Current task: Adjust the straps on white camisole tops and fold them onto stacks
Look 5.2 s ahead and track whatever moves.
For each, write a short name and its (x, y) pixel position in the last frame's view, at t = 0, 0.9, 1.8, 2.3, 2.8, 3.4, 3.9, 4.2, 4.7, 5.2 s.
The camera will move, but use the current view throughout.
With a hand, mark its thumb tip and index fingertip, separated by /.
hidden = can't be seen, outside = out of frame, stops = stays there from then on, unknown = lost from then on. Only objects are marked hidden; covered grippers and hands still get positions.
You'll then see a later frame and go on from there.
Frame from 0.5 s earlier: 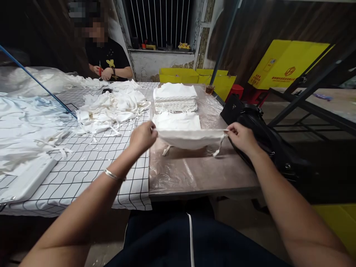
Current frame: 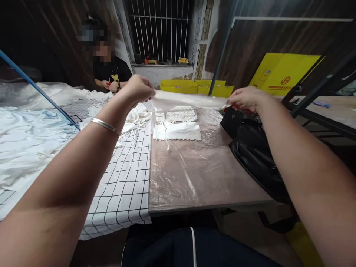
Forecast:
white camisole top: (189, 101) (189, 162) (183, 168) (187, 164) (186, 131) (187, 168) stops
left hand: (151, 91)/(150, 96) (193, 168)/(193, 166) (194, 152)/(195, 155) (166, 178)/(166, 175) (157, 122)/(153, 123) (164, 186)/(162, 185) (167, 181)/(165, 184) (208, 198)/(207, 179) (212, 203)/(209, 181) (213, 202)/(210, 182)

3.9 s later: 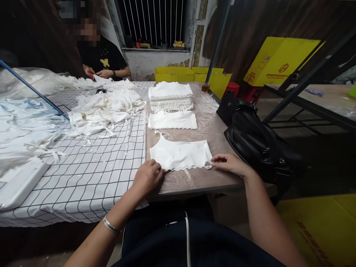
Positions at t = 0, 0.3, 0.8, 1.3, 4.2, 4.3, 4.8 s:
left hand: (163, 167)/(161, 171) (202, 181)/(201, 164) (206, 185)/(204, 166) (207, 184)/(205, 167) (156, 163)/(160, 158) (170, 174)/(171, 161) unknown
right hand: (212, 157)/(214, 157) (191, 140)/(198, 143) (193, 141)/(194, 140) (198, 143)/(202, 142) (193, 120)/(191, 119) (183, 127)/(181, 127) (167, 114)/(166, 113)

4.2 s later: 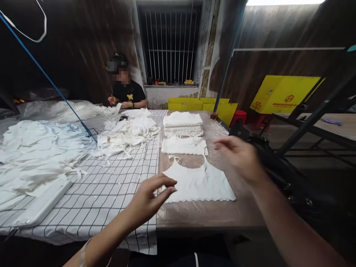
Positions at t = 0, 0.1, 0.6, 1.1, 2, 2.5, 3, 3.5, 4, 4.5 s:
white camisole top: (197, 184) (195, 183) (191, 185) (191, 179) (200, 183) (191, 182) (184, 181) (186, 181) (186, 183) (188, 185)
left hand: (173, 192)/(176, 187) (184, 206)/(184, 190) unknown
right hand: (205, 149)/(203, 149) (195, 155)/(194, 155) (179, 141)/(179, 140) (182, 120)/(181, 117) (184, 174)/(182, 177) (199, 192)/(197, 197) (188, 177)/(187, 181) (187, 163)/(189, 161) (185, 161)/(190, 160) (182, 164)/(184, 162)

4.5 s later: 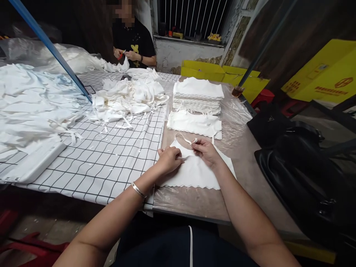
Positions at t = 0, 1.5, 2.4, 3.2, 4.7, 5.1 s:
white camisole top: (194, 170) (195, 169) (196, 168) (192, 165) (199, 173) (204, 175)
left hand: (183, 161)/(180, 161) (188, 182)/(187, 165) (192, 189)/(190, 170) (228, 208)/(232, 186) (219, 143)/(228, 143) (229, 147)/(238, 149)
right hand: (190, 145)/(192, 143) (180, 144)/(184, 140) (192, 114)/(197, 117) (220, 111)/(222, 113) (227, 200)/(228, 201) (227, 169)/(219, 168)

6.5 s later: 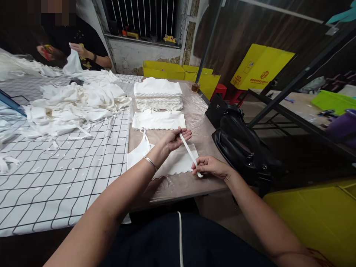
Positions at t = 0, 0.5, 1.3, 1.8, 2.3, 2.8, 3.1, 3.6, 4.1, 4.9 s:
white camisole top: (169, 162) (169, 159) (168, 163) (168, 164) (169, 164) (168, 165) (168, 166) (163, 158) (167, 159) (163, 98)
left hand: (180, 129)/(185, 128) (177, 135)/(174, 138) (178, 152)/(176, 150) (177, 150)/(177, 151) (177, 150)/(177, 152) (177, 150)/(178, 152) (176, 150)/(178, 152) (188, 176)/(189, 162) (152, 167)/(146, 161) (121, 87)/(120, 83)
right hand: (194, 169)/(193, 169) (194, 150)/(197, 151) (176, 144)/(179, 139) (176, 146)/(180, 142) (178, 147)/(182, 142) (177, 148)/(182, 144) (177, 148)/(182, 145) (179, 131)/(181, 131) (184, 133)/(194, 134) unknown

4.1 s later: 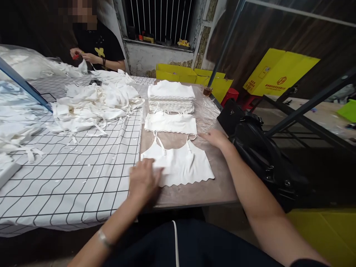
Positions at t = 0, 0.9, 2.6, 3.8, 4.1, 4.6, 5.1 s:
white camisole top: (178, 163) (180, 102) (176, 122) stops
white camisole top: hidden hidden (85, 67) (189, 149) (192, 142) (180, 171) (177, 168)
left hand: (163, 170)/(156, 164) (140, 90)/(139, 86) (61, 10)/(59, 22) (187, 146)/(184, 138) (166, 126)/(167, 129) (153, 172)/(153, 164) (163, 143)/(161, 142)

